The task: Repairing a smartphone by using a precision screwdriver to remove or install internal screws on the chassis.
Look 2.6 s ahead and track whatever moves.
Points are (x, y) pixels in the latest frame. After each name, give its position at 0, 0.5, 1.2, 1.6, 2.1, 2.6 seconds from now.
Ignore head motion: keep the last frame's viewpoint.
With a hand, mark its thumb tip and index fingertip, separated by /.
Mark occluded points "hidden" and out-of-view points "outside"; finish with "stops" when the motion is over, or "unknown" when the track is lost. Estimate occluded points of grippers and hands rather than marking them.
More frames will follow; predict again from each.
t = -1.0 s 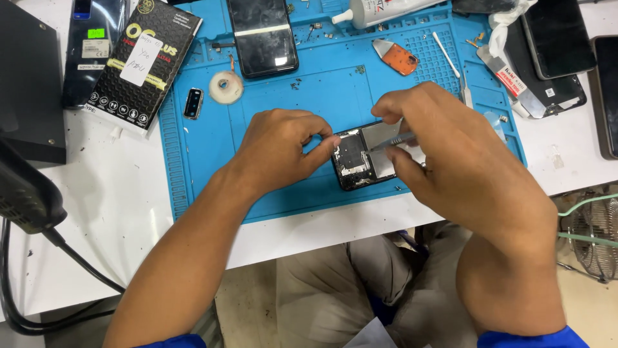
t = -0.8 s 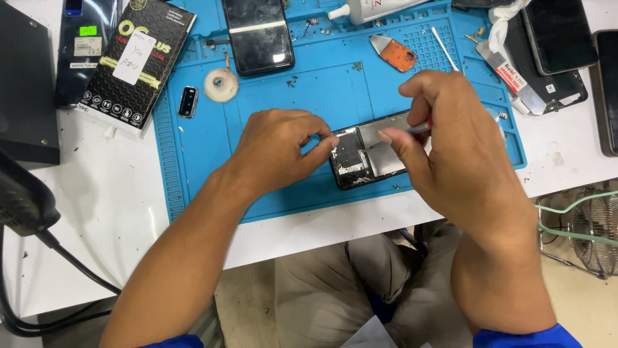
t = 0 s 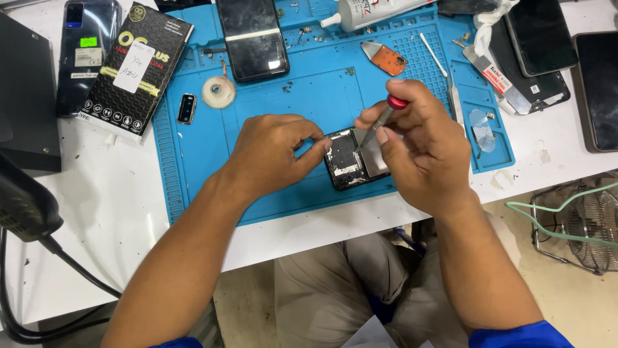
right hand: (375, 134)/(389, 87) (374, 136)/(393, 86) (373, 135)/(400, 79) (370, 137)/(399, 78) (377, 137)/(400, 82) (378, 136)/(406, 77)

